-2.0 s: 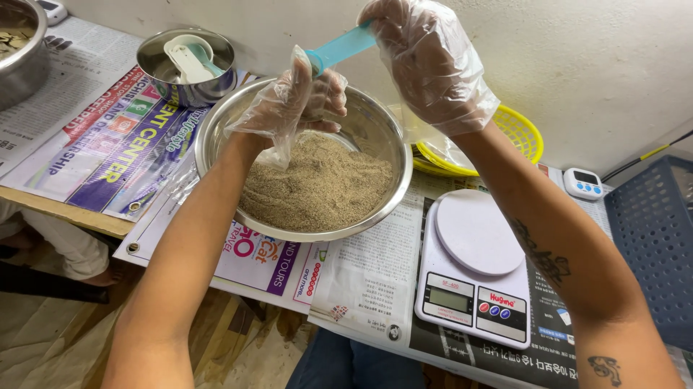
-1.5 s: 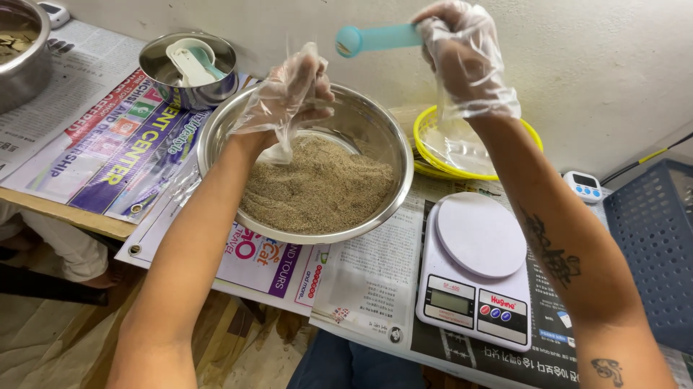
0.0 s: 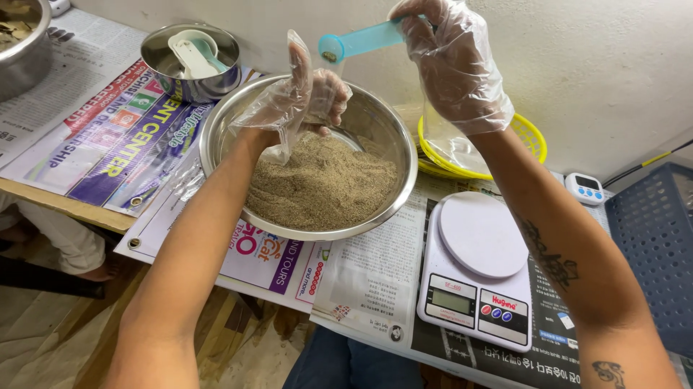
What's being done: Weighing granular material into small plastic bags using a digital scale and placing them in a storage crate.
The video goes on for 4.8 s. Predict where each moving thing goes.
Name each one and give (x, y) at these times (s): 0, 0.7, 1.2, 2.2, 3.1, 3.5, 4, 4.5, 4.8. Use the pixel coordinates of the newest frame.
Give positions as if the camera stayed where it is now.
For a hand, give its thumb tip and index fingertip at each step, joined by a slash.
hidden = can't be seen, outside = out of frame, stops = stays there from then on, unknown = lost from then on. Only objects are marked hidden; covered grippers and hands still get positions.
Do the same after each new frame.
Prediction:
blue plastic measuring scoop: (357, 42) (388, 49) (364, 161) (375, 164) stops
small clear plastic bag: (322, 95) (315, 83) (330, 76) (502, 203) (502, 221) (493, 211) (496, 215) (501, 211) (502, 215)
left hand: (312, 68)/(344, 100) (319, 67)/(338, 87) (350, 61)/(369, 76) (510, 208)/(501, 193) (499, 218)/(493, 218) (486, 211)/(477, 206) (496, 217)/(487, 213) (494, 214)/(483, 204) (483, 205)/(477, 197)
right hand: (408, 19)/(393, 23) (427, 36)/(418, 42) (381, 165)/(391, 162) (508, 198)/(515, 196) (514, 206)/(509, 208) (509, 210)/(515, 202) (490, 221)/(496, 216) (518, 214)/(522, 208) (518, 217)/(520, 208)

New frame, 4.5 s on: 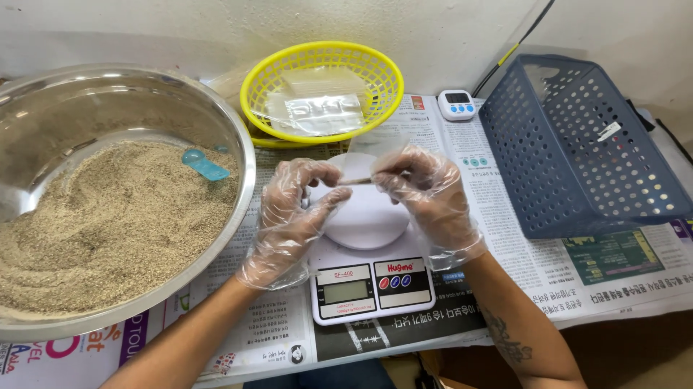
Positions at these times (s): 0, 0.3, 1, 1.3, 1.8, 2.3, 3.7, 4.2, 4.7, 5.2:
small clear plastic bag: (355, 180) (360, 184) (348, 183) (345, 182) (356, 191) (356, 187) (361, 185) (360, 194) stops
left hand: (350, 187)/(337, 178) (338, 179)/(330, 169) (341, 182)/(337, 178) (340, 182)/(333, 178) (354, 190)/(340, 185) (348, 191)/(342, 190) (347, 189)/(345, 183) (344, 192)/(343, 190) (336, 183)/(333, 173) (342, 206)/(345, 177)
right hand: (372, 179)/(374, 170) (375, 181)/(375, 169) (362, 184)/(367, 164) (366, 178)/(367, 158) (357, 197)/(356, 186) (364, 183)/(360, 182) (375, 180)/(377, 169) (368, 184)/(370, 162) (377, 190)/(384, 166) (379, 188)/(387, 176)

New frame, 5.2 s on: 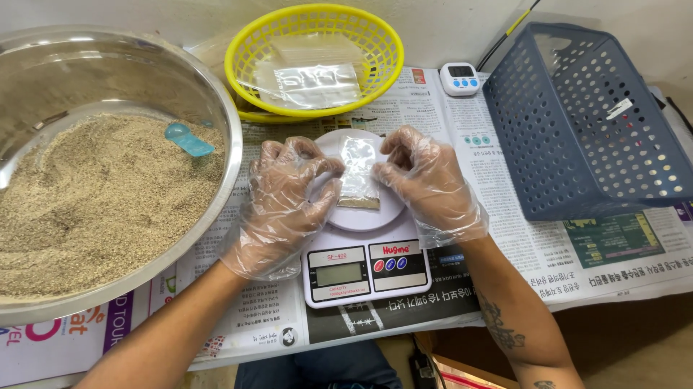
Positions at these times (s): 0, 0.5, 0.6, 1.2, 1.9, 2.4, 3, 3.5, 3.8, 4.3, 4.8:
small clear plastic bag: (358, 175) (359, 175) (358, 174) (356, 174) (356, 174) (356, 174) (356, 174) (356, 174) (356, 174) (367, 166) (366, 188)
left hand: (336, 188)/(339, 156) (348, 189)/(351, 170) (346, 182)/(346, 167) (328, 158)/(328, 153) (316, 154)/(326, 153) (315, 158)/(327, 158) (316, 156)/(325, 154) (326, 161)/(321, 143) (329, 167)/(319, 136) (328, 165)/(319, 137) (354, 185)/(346, 172)
right hand: (376, 168)/(384, 156) (375, 155)/(376, 143) (370, 160)/(369, 147) (401, 210)/(393, 211) (373, 305)/(378, 265) (370, 302)/(376, 266) (391, 174)/(395, 147) (372, 144)/(382, 122) (362, 151)/(380, 121) (370, 153)/(392, 113) (368, 150)/(378, 142)

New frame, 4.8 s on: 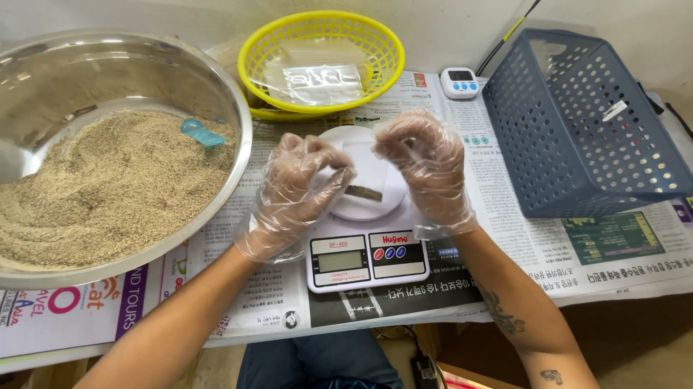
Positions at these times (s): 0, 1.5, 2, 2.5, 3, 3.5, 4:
small clear plastic bag: (366, 173) (351, 157) (350, 161) (344, 158) (347, 156) (355, 157) (499, 146)
left hand: (355, 172)/(348, 161) (349, 164)/(345, 165) (351, 171)/(342, 166) (349, 170)/(342, 170) (344, 164)/(346, 162) (348, 149)/(350, 144) (499, 125)/(495, 124)
right hand: (369, 139)/(378, 132) (354, 160)/(346, 167) (350, 164)/(353, 166) (346, 166)/(348, 159) (359, 158)/(357, 155) (361, 159)/(365, 142) (488, 140)/(493, 134)

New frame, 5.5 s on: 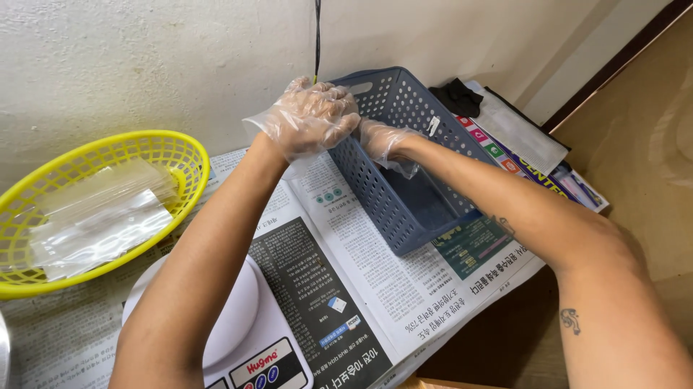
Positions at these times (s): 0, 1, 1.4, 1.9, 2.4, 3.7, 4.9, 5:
small clear plastic bag: hidden hidden hidden hidden outside (76, 211) (86, 326) (122, 312)
left hand: (354, 117)/(349, 112) (353, 118)/(346, 104) (291, 125)/(279, 85) (99, 120)/(80, 115) outside (38, 192)/(21, 204) (105, 332)/(31, 264) (114, 297)/(71, 255)
right hand: (364, 160)/(357, 141) (350, 125)/(347, 99) (387, 75)/(378, 67) (68, 305)/(121, 250) outside/(4, 309) (96, 195)/(87, 183) (93, 303)/(102, 291) (98, 299)/(120, 294)

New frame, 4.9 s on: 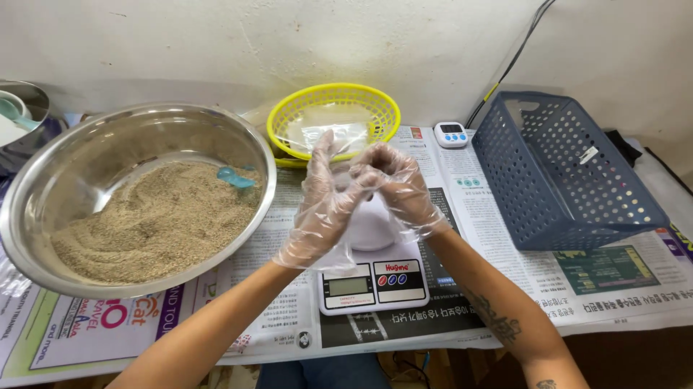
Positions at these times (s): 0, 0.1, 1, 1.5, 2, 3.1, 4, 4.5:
small clear plastic bag: (346, 176) (353, 183) (350, 197) (351, 194) (352, 195) (352, 200) (351, 197) (357, 207)
left hand: (383, 172)/(331, 131) (370, 165)/(330, 141) (348, 186)/(344, 192) (350, 188)/(346, 208) (351, 194)/(350, 206) (351, 197)/(338, 214) (354, 198)/(335, 176) (356, 208)/(346, 193)
right hand: (353, 166)/(353, 163) (350, 167)/(356, 171) (356, 189)/(358, 178) (357, 190)/(357, 170) (352, 193)/(358, 176) (352, 194)/(357, 179) (355, 201)/(349, 195) (344, 234)/(324, 205)

